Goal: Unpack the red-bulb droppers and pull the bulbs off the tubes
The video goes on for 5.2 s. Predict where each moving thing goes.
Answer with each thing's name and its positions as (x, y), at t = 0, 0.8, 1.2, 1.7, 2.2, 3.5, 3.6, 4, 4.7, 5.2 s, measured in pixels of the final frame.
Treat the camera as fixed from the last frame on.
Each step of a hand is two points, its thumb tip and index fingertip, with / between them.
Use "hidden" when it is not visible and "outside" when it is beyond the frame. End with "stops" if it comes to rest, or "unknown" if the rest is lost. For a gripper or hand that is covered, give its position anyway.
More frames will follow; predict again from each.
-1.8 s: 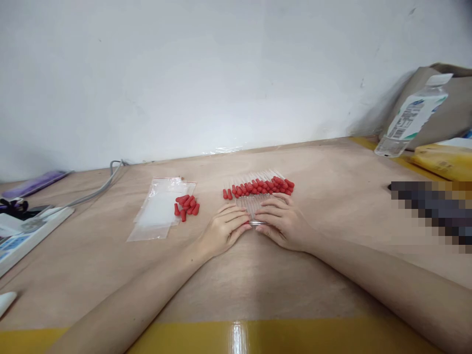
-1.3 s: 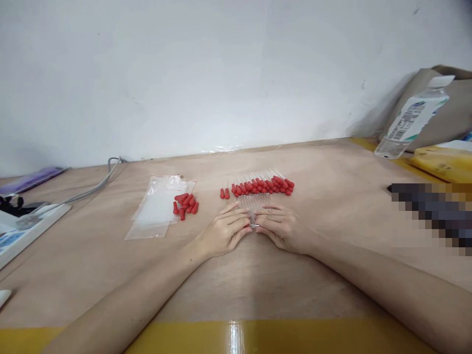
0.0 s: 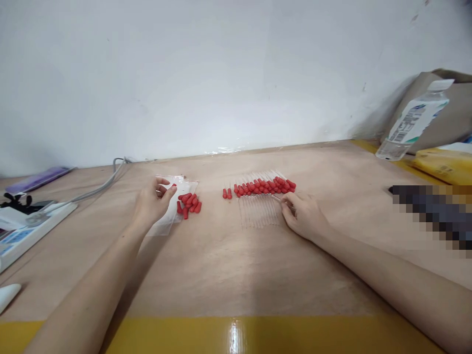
red rubber bulb: (225, 194) (225, 194) (225, 194) (219, 189) (241, 217) (248, 230) (248, 230) (246, 231) (211, 199) (176, 187)
clear dropper tube: hidden hidden hidden (224, 178) (257, 212) (257, 229) (257, 229) (257, 231) (278, 199) hidden
left hand: (176, 187)/(171, 184) (172, 189)/(170, 191) (225, 194)/(219, 197) (217, 189)/(215, 195) (233, 223)/(236, 222) (250, 233)/(254, 228) (249, 234)/(254, 230) (246, 234)/(253, 232) (209, 201)/(214, 197) (176, 190)/(171, 185)
right hand: (285, 204)/(282, 204) (272, 215)/(272, 205) (280, 206)/(275, 198) (282, 205)/(278, 198) (269, 223)/(262, 203) (263, 233)/(256, 231) (263, 233)/(257, 232) (267, 234)/(259, 232) (289, 205)/(281, 199) (287, 206)/(281, 204)

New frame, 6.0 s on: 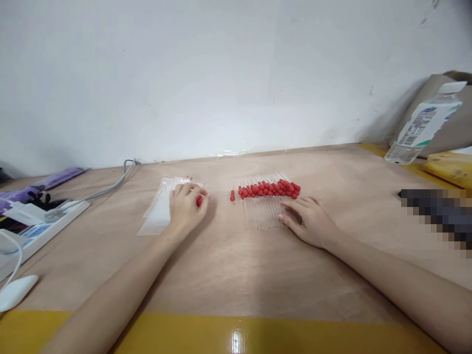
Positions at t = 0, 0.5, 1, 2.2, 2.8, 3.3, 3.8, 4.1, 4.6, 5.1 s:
red rubber bulb: (232, 196) (229, 193) (244, 222) (249, 235) stops
clear dropper tube: hidden (233, 185) (263, 218) (258, 235) stops
left hand: (207, 195)/(204, 196) (228, 195)/(223, 198) (237, 225)/(238, 222) (252, 238)/(255, 235) (252, 240)/(256, 240) (252, 241)/(256, 241) (251, 239)/(257, 229) (254, 239)/(255, 233) (252, 237)/(251, 239) (248, 235)/(247, 242)
right hand: (282, 216)/(280, 206) (284, 213)/(283, 202) (276, 227)/(271, 204) (262, 238)/(259, 239) (264, 241)/(260, 244) (264, 242)/(260, 244) (265, 236)/(260, 236) (262, 239)/(256, 237) (263, 241)/(260, 241) (267, 240)/(261, 237)

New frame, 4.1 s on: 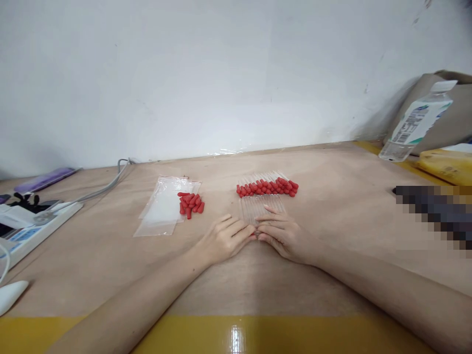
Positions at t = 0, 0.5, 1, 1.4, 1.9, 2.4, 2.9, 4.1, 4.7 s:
red rubber bulb: (253, 233) (251, 235) (249, 233) (248, 235) (176, 185) hidden hidden hidden hidden
clear dropper tube: (259, 233) (258, 236) (260, 234) (261, 234) (289, 195) hidden hidden hidden hidden
red rubber bulb: hidden hidden hidden hidden hidden hidden (239, 190) (239, 220) (249, 227)
clear dropper tube: hidden hidden hidden hidden hidden hidden hidden (257, 217) (258, 227)
left hand: (254, 238)/(254, 232) (251, 235)/(250, 237) (248, 234)/(246, 240) (249, 235)/(241, 239) (176, 190)/(181, 183) (181, 190)/(177, 188) (223, 193)/(219, 193) (237, 223)/(232, 223) (251, 233)/(256, 221)
right hand: (262, 237)/(256, 235) (262, 240)/(259, 239) (266, 238)/(260, 235) (272, 237)/(262, 234) (298, 200)/(291, 195) (288, 209)/(287, 208) (283, 215)/(281, 202) (271, 228)/(264, 209) (263, 230)/(260, 228)

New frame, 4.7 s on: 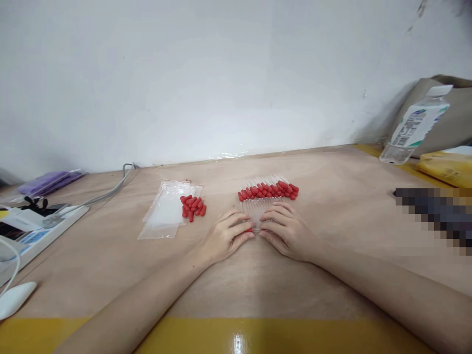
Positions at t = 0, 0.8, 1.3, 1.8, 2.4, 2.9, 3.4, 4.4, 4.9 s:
red rubber bulb: (250, 230) (250, 234) (250, 237) (236, 231) (178, 186) hidden hidden hidden hidden
clear dropper tube: (259, 230) (258, 234) (260, 236) (267, 230) (275, 204) hidden hidden hidden hidden
red rubber bulb: hidden hidden hidden hidden (241, 196) (241, 196) (241, 196) (239, 214) (249, 228)
clear dropper tube: hidden hidden hidden hidden hidden hidden hidden (253, 197) (265, 226)
left hand: (253, 236)/(257, 224) (253, 236)/(257, 233) (251, 239)/(255, 239) (238, 234)/(242, 235) (178, 190)/(174, 184) (184, 192)/(181, 194) (240, 201)/(233, 200) (235, 220)/(232, 220) (243, 233)/(242, 230)
right hand: (264, 232)/(261, 231) (264, 237)/(258, 237) (266, 239)/(261, 239) (280, 232)/(269, 228) (283, 209)/(280, 211) (275, 222)/(275, 210) (277, 216)/(276, 207) (277, 218)/(277, 191) (268, 228)/(263, 222)

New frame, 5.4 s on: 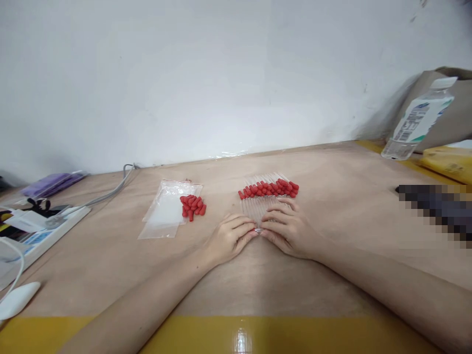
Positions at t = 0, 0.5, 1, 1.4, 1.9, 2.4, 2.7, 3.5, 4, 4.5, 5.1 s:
red rubber bulb: (254, 230) (256, 230) (255, 232) (253, 234) (253, 237) (181, 186) (180, 189) hidden hidden hidden hidden
clear dropper tube: (262, 230) (262, 231) (263, 233) (263, 234) (265, 237) (283, 196) (280, 205) hidden hidden hidden hidden
red rubber bulb: hidden hidden hidden hidden hidden (241, 195) (241, 195) (241, 195) (241, 195) (240, 207) (238, 224)
left hand: (256, 234)/(261, 228) (257, 236)/(262, 230) (255, 236)/(260, 236) (256, 238)/(257, 239) (254, 242)/(255, 244) (181, 191)/(185, 184) (180, 191)/(175, 187) (178, 190)/(178, 193) (236, 193)/(231, 199) unknown
right hand: (264, 232)/(261, 229) (263, 234)/(260, 235) (269, 236)/(262, 235) (278, 235)/(264, 233) (285, 241)/(265, 237) (291, 201)/(284, 195) (280, 209)/(279, 207) (273, 221)/(275, 209) (281, 207)/(279, 200) (284, 206)/(282, 199) (264, 234)/(257, 217)

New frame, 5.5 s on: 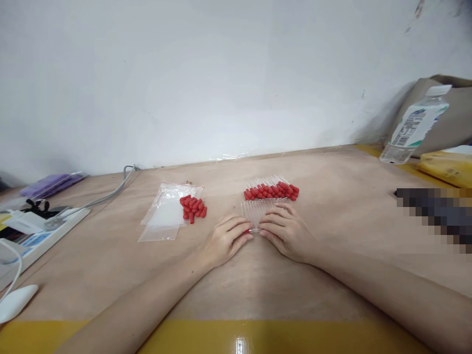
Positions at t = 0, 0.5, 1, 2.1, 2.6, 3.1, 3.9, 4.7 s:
red rubber bulb: (249, 231) (250, 233) (248, 236) (211, 202) (211, 210) (218, 208) (229, 205) (229, 205)
clear dropper tube: (258, 231) (258, 234) (260, 237) (278, 204) hidden hidden hidden hidden
red-bulb dropper: hidden hidden hidden hidden (246, 194) (246, 194) (247, 192) (253, 229)
left hand: (250, 236)/(254, 227) (251, 239)/(256, 232) (248, 239)/(254, 236) (209, 207)/(210, 203) (217, 211)/(215, 209) (233, 210)/(232, 208) (240, 200)/(239, 201) (249, 236)/(252, 220)
right hand: (264, 231)/(258, 231) (263, 237)/(256, 235) (266, 240)/(257, 237) (282, 208)/(280, 210) (271, 225)/(268, 216) (270, 229)/(267, 215) (274, 220)/(272, 198) (266, 230)/(263, 228)

